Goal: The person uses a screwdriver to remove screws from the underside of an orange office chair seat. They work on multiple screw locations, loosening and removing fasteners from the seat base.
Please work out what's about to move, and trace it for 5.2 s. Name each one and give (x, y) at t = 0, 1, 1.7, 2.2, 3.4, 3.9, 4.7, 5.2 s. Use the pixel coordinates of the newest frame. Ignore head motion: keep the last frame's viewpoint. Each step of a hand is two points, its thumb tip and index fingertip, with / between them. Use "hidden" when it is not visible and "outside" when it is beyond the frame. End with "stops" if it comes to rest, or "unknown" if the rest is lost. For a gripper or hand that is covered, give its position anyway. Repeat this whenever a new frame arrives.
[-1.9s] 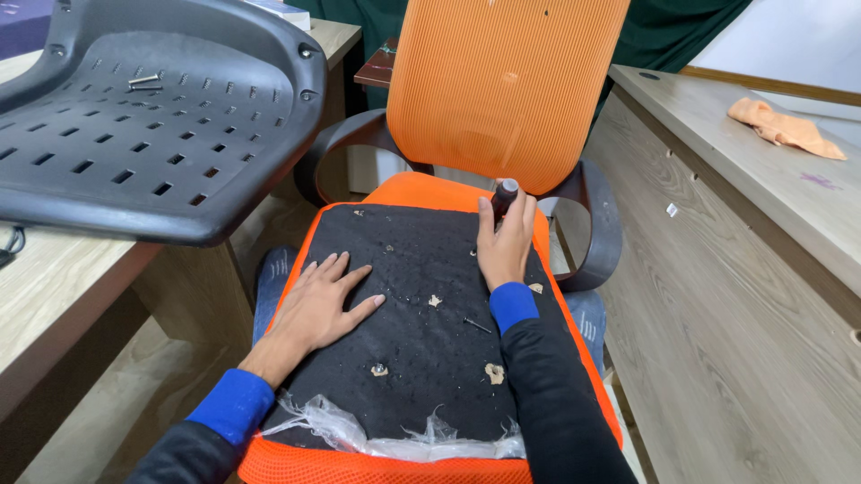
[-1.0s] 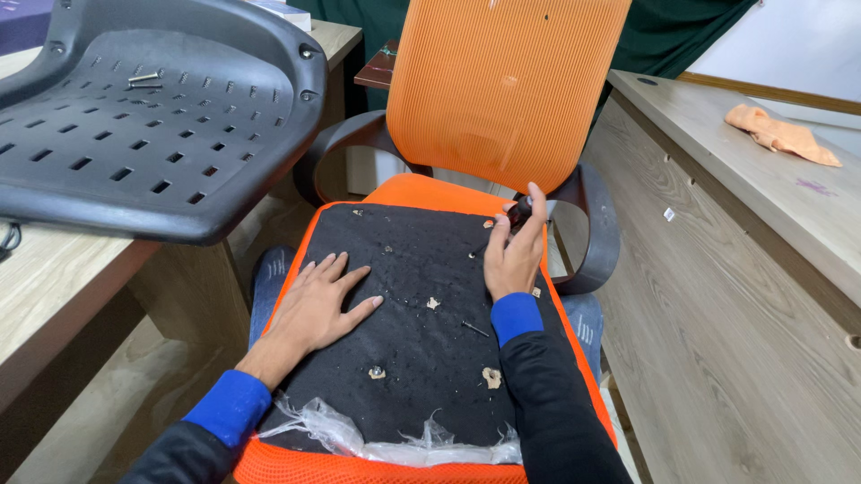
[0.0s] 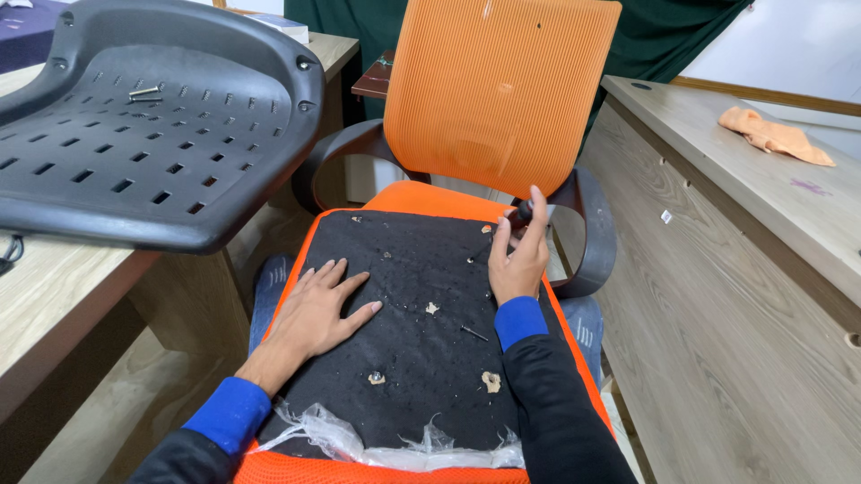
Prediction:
screwdriver with dark red handle: (515, 219) (515, 220) (515, 227) (522, 230) (508, 205) (492, 197) (497, 203) (503, 202)
right hand: (505, 220)/(536, 190) (505, 219)/(528, 193) (499, 224)/(497, 218) (493, 239)/(508, 232) (483, 232)/(487, 227) (472, 236)/(478, 230) stops

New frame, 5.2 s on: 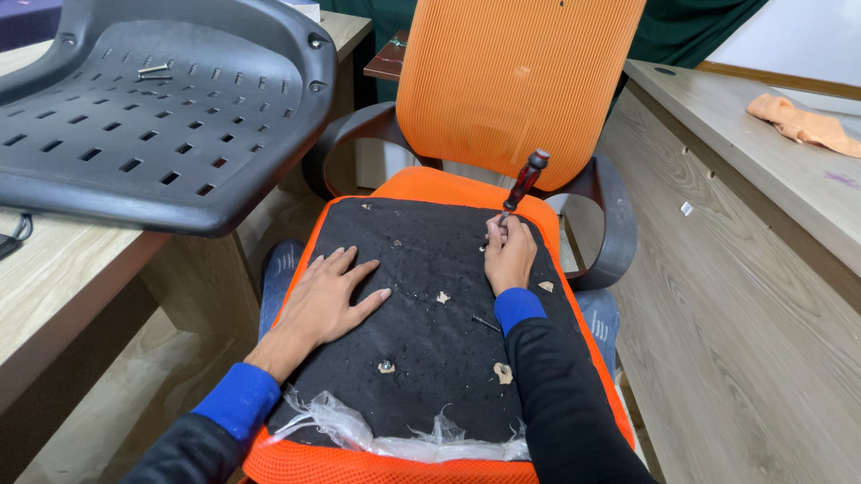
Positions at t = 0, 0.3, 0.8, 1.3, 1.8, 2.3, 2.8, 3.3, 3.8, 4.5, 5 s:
screwdriver with dark red handle: (518, 192) (528, 200) (528, 203) (521, 201) (525, 202) (522, 201) (528, 203) (524, 205) (520, 206) (527, 200) (534, 201)
right hand: (491, 225)/(494, 226) (497, 226)/(497, 222) (497, 229)/(504, 219) (493, 227)/(499, 220) (496, 222)/(501, 221) (495, 225)/(505, 221) (500, 218)/(500, 224) (494, 226)/(508, 209) (495, 210)/(504, 214) (521, 198)/(532, 194) (533, 199)/(533, 195)

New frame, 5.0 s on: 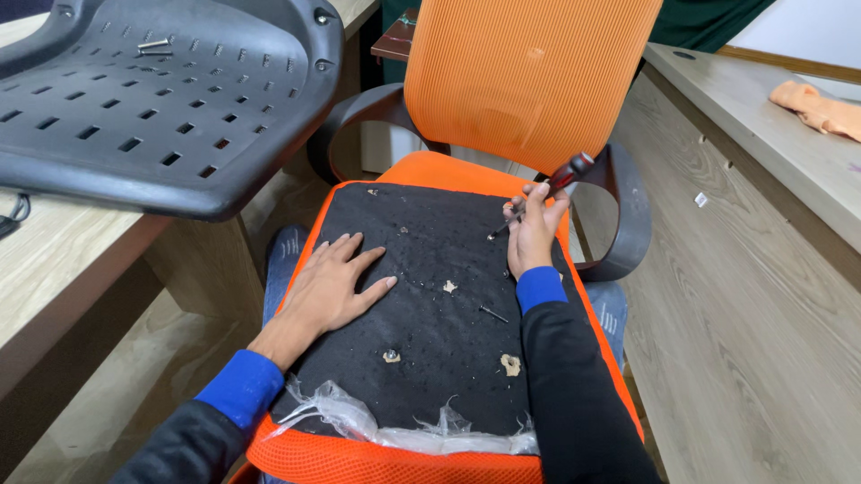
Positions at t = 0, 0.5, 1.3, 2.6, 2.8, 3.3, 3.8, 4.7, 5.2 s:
screwdriver with dark red handle: (546, 190) (550, 193) (543, 201) (547, 237) (546, 239) (546, 255) (571, 179) (551, 189) (541, 188)
right hand: (545, 187)/(545, 183) (553, 196)/(553, 188) (543, 194)/(538, 188) (541, 249)/(550, 246) (540, 254)/(554, 247) (544, 270)/(561, 259) (567, 185)/(553, 184) (543, 195)/(550, 178) (531, 196)/(540, 175)

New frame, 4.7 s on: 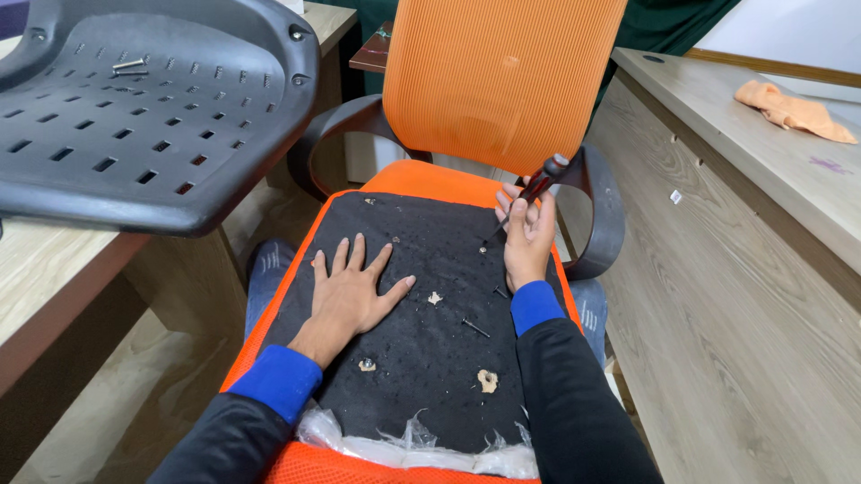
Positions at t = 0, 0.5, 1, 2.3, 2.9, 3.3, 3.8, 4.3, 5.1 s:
screwdriver with dark red handle: (529, 194) (518, 193) (517, 191) (531, 193) (511, 188) (510, 188) (515, 193) (517, 193) (524, 193)
right hand: (521, 200)/(527, 183) (509, 201)/(518, 180) (511, 198)/(509, 180) (531, 194)/(517, 199) (524, 190)/(502, 189) (525, 189)/(505, 189) (532, 190)/(509, 193) (536, 190)/(506, 191) (530, 195)/(521, 191)

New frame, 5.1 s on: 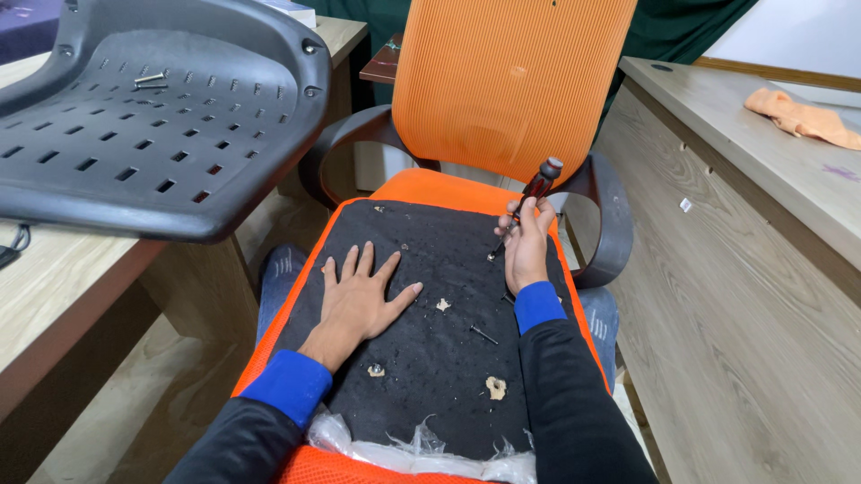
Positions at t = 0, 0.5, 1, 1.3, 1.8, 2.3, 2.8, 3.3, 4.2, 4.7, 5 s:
screwdriver with dark red handle: (530, 198) (528, 197) (527, 199) (527, 202) (509, 206) (517, 199) (524, 201) (532, 209) stops
right hand: (536, 200)/(527, 196) (535, 203)/(525, 198) (538, 202)/(522, 198) (541, 203)/(526, 197) (537, 197)/(514, 185) (533, 196)/(507, 200) (539, 197)/(517, 198) (557, 203)/(531, 200) (548, 204)/(517, 203) (550, 204)/(521, 203) (538, 205)/(528, 198)

